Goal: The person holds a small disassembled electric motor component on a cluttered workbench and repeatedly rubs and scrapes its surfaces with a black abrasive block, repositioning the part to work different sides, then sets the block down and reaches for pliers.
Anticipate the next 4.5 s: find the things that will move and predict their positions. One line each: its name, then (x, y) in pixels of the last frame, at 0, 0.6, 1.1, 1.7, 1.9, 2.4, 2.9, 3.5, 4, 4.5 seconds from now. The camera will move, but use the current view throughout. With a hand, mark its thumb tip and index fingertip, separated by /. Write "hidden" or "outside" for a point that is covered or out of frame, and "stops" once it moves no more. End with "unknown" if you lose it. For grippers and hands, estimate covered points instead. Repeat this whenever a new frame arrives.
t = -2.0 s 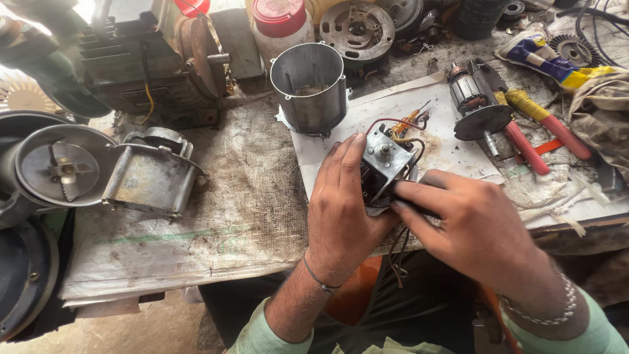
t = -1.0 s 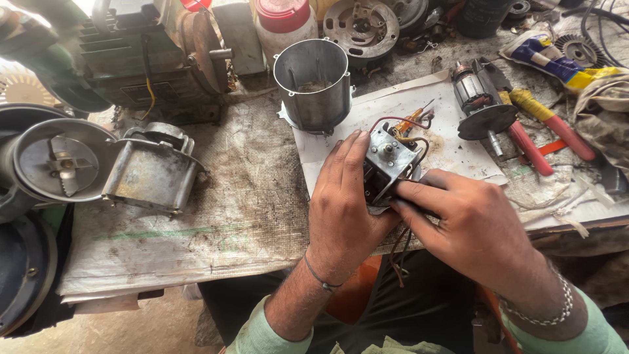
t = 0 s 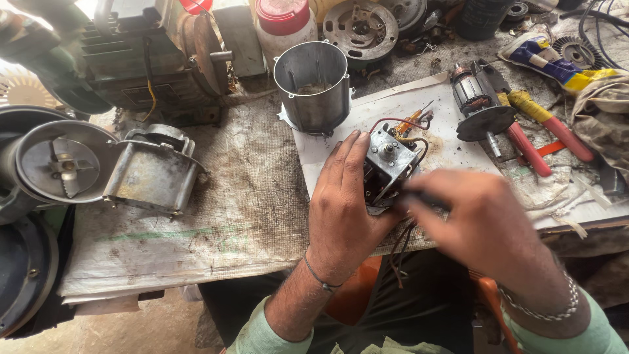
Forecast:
black abrasive block: (428, 199) (425, 201) (422, 205) (430, 196) (423, 204) (422, 205) (420, 210) (429, 196) (423, 204) (427, 198)
right hand: (408, 204)/(409, 182) (406, 211)/(406, 192) (405, 210)/(404, 192) (409, 203)/(409, 188) (407, 212)/(408, 195) (408, 211)/(405, 191) (406, 215)/(404, 195) (415, 200)/(414, 184) (410, 208)/(409, 188) (413, 200)/(415, 184)

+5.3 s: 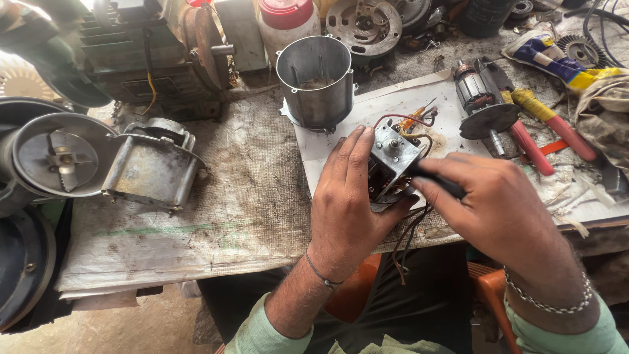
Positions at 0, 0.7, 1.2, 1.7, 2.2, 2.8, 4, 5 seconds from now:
black abrasive block: (439, 182) (438, 187) (427, 201) (422, 205) (431, 190) (426, 200) (430, 202) (438, 185)
right hand: (418, 188)/(420, 165) (416, 193)/(415, 170) (410, 210)/(408, 189) (409, 208)/(407, 189) (417, 193)/(418, 173) (411, 205)/(411, 186) (411, 210)/(411, 189) (424, 186)/(421, 165)

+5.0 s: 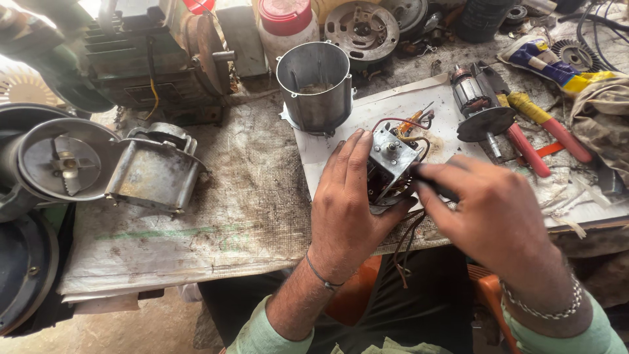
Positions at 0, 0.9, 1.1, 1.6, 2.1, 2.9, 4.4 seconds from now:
black abrasive block: (436, 187) (428, 198) (438, 185) (434, 195) (431, 202) (429, 204) (437, 188)
right hand: (423, 189)/(420, 168) (413, 205)/(412, 185) (423, 187)/(425, 167) (411, 202)/(408, 183) (410, 210)/(406, 188) (410, 212)/(408, 190) (424, 192)/(426, 173)

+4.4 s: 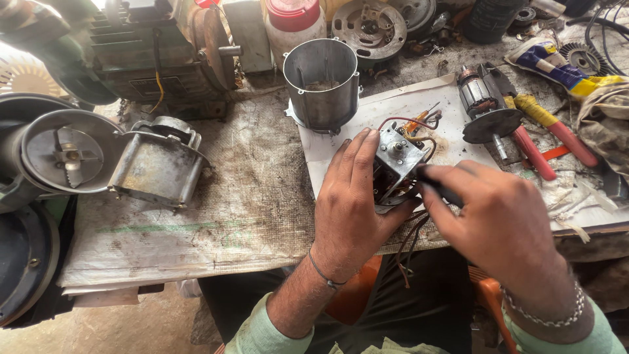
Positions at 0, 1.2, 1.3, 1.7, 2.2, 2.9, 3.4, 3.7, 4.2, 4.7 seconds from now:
black abrasive block: (440, 189) (435, 206) (443, 190) (434, 201) (436, 191) (435, 197) (430, 204) (433, 204) (433, 200) (439, 193)
right hand: (427, 193)/(430, 173) (417, 214)/(415, 191) (425, 197)/(426, 176) (417, 205)/(418, 184) (421, 194)/(423, 173) (413, 203)/(411, 181) (413, 210)/(410, 189) (413, 210)/(412, 190) (417, 202)/(417, 182) (424, 195)/(424, 175)

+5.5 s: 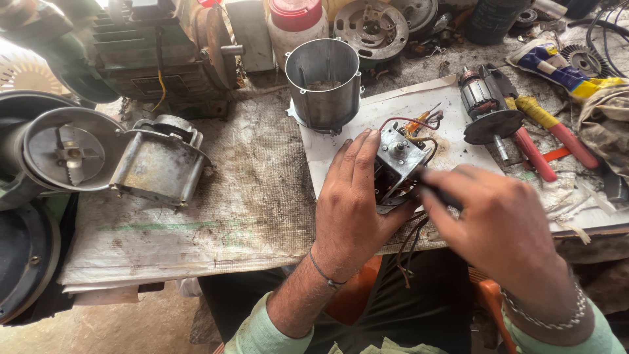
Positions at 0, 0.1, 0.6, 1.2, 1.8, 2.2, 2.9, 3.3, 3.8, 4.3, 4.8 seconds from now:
black abrasive block: (440, 193) (436, 207) (439, 201) (438, 203) (437, 192) (431, 211) (440, 189) (426, 211) (425, 210) stops
left hand: (412, 202)/(372, 128) (412, 206)/(372, 130) (412, 201)/(372, 129) (411, 204)/(372, 129) (412, 205)/(373, 130) (409, 205)/(373, 130) (412, 203)/(373, 128) (403, 205)/(372, 129) stops
right hand: (424, 197)/(426, 178) (417, 214)/(415, 192) (422, 204)/(427, 186) (426, 204)/(420, 183) (425, 200)/(423, 179) (417, 214)/(410, 192) (427, 192)/(427, 172) (410, 214)/(405, 191) stops

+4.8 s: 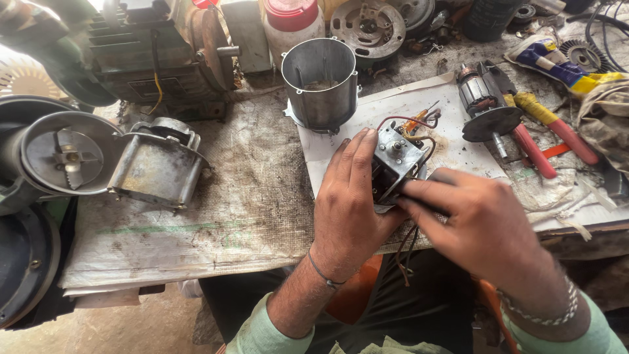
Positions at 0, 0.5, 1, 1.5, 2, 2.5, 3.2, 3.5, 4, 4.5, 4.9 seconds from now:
black abrasive block: (426, 205) (425, 205) (429, 200) (439, 187) (435, 196) (433, 202) (441, 184) (441, 185) (442, 184) (443, 187) (437, 197)
right hand: (409, 210)/(406, 189) (407, 208)/(406, 188) (415, 202)/(413, 183) (426, 189)/(427, 171) (413, 205)/(413, 184) (411, 209)/(408, 183) (428, 187)/(428, 165) (427, 187)/(428, 166) (427, 186)/(429, 166) (425, 192)/(424, 171) (419, 202)/(418, 178)

